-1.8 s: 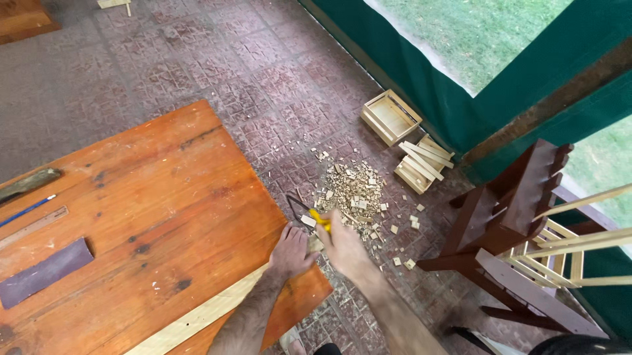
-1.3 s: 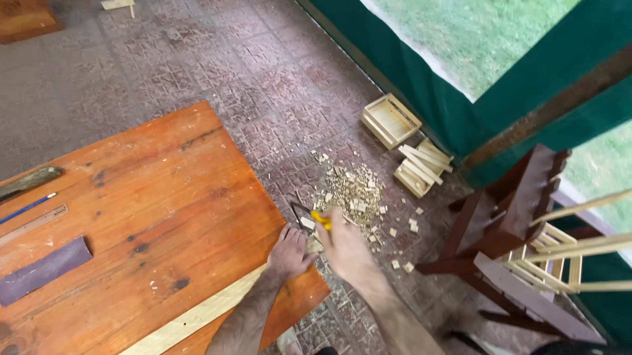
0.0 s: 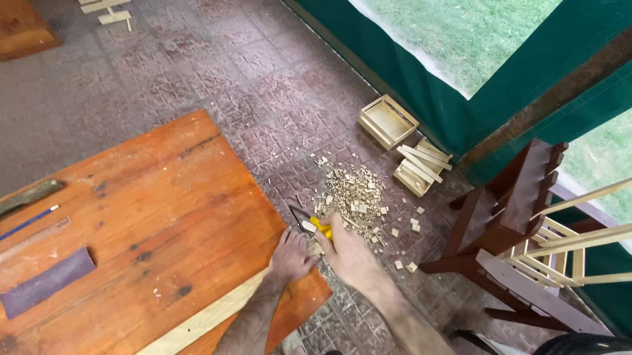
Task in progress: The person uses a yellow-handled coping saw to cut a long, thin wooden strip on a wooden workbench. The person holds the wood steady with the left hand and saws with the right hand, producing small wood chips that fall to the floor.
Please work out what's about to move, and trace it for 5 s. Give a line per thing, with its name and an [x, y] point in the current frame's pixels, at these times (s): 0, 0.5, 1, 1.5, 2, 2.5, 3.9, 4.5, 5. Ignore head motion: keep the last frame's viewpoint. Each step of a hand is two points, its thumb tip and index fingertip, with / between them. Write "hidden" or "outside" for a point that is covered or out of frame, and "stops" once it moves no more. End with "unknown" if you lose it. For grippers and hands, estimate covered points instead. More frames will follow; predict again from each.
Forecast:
yellow-handled saw: [313, 221] [314, 223] [310, 221] [306, 219] [304, 215] [305, 215] [298, 218] [301, 210] [306, 210]
long thin wooden strip: [200, 323] [198, 325] [196, 328] [192, 327] [195, 325] [196, 328] [191, 330] [186, 331] [184, 327]
right hand: [321, 230]/[321, 228] [320, 243]/[323, 233] [314, 239]/[318, 230] [306, 228]/[310, 221] [306, 231]/[307, 226] [311, 226]/[312, 219] [298, 236]/[301, 228] [298, 223]/[302, 216] [306, 231]/[310, 225]

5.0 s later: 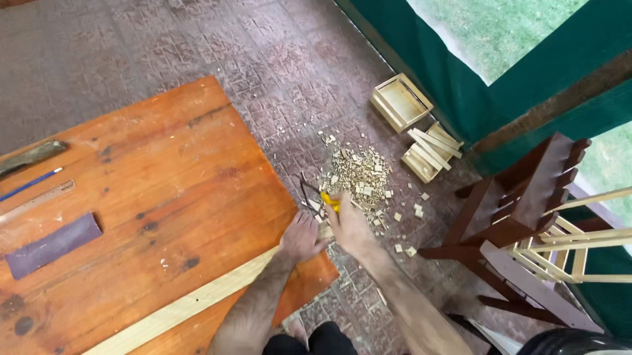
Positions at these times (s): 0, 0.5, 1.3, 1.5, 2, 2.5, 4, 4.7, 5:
yellow-handled saw: [323, 196] [329, 209] [361, 250] [337, 221] [339, 220] [342, 221] [329, 215] [344, 218] [331, 207]
long thin wooden strip: [191, 302] [193, 308] [184, 311] stops
right hand: [322, 218]/[325, 212] [328, 232]/[332, 221] [371, 286]/[374, 274] [349, 249]/[350, 238] [356, 255]/[356, 242] [359, 249]/[360, 235] [333, 231]/[336, 219] [353, 230]/[352, 219] [336, 209]/[338, 201]

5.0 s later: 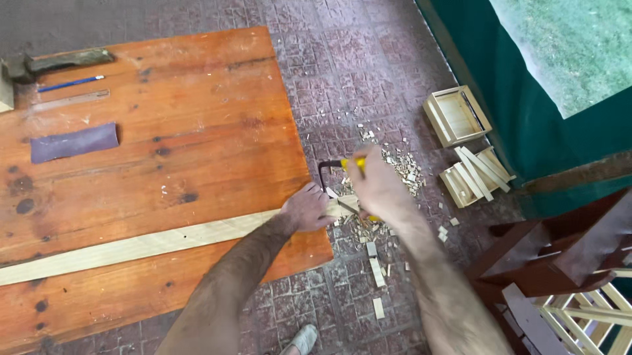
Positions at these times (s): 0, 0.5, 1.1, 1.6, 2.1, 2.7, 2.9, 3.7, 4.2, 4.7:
yellow-handled saw: [344, 165] [343, 170] [334, 168] [337, 174] [345, 167] [352, 202] [360, 210] [352, 193] [354, 200] [358, 248]
right hand: [348, 167]/[353, 162] [336, 180]/[347, 173] [337, 188]/[344, 179] [332, 196]/[339, 186] [349, 193]/[352, 184] [363, 243]/[361, 269] [368, 255]/[362, 276] [363, 244]/[355, 262] [360, 250]/[353, 268] [375, 302]/[366, 307]

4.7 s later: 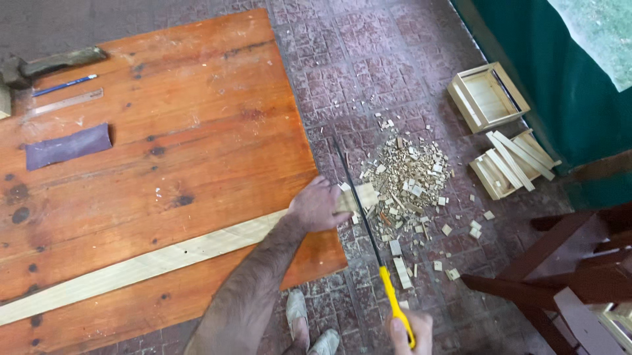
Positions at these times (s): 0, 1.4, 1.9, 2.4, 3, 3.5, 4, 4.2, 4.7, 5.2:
yellow-handled saw: [378, 256] [351, 190] [370, 231] [375, 251] [369, 244] [369, 238] [364, 204] [370, 222] [378, 250] [363, 229]
long thin wooden strip: [171, 257] [159, 241] [159, 241] [161, 238] stops
left hand: [353, 214]/[332, 201] [342, 206]/[324, 189] [344, 208]/[328, 189] [343, 206]/[324, 190] stops
right hand: [401, 324]/[390, 328] [369, 249]/[358, 266] [394, 287]/[380, 312] [382, 313]/[393, 324] [392, 303]/[381, 309] [388, 297]/[378, 302] [378, 260]/[366, 265] [395, 281]/[387, 295] [403, 316]/[394, 333] [380, 289]/[366, 305]

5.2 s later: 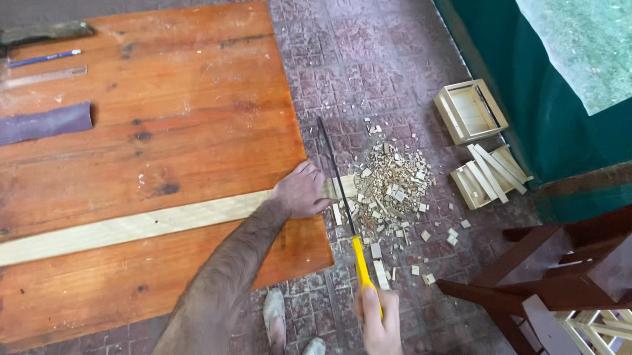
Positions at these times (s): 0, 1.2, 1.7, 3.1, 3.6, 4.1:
yellow-handled saw: [353, 229] [361, 232] [359, 237] [347, 175] [357, 206] [369, 214]
right hand: [367, 288]/[352, 304] [383, 289]/[371, 303] [375, 293]/[370, 307] [358, 226]/[345, 236] [376, 270]/[375, 261] [392, 275]/[385, 269]

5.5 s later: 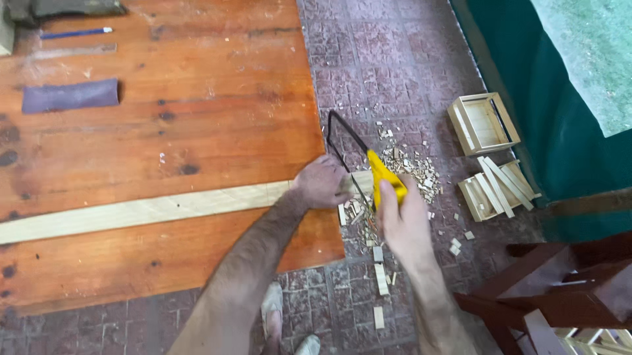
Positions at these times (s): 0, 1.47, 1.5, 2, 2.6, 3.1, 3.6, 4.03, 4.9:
yellow-handled saw: [370, 161] [366, 153] [363, 151] [357, 153] [371, 165] [361, 152] [356, 150] [359, 159] [371, 170]
right hand: [383, 188]/[382, 189] [376, 184]/[381, 184] [370, 183]/[377, 181] [357, 191]/[367, 188] [390, 200]/[390, 196] [371, 186]/[375, 182] [361, 182]/[374, 179] [367, 199]/[371, 200] [381, 207]/[388, 218]

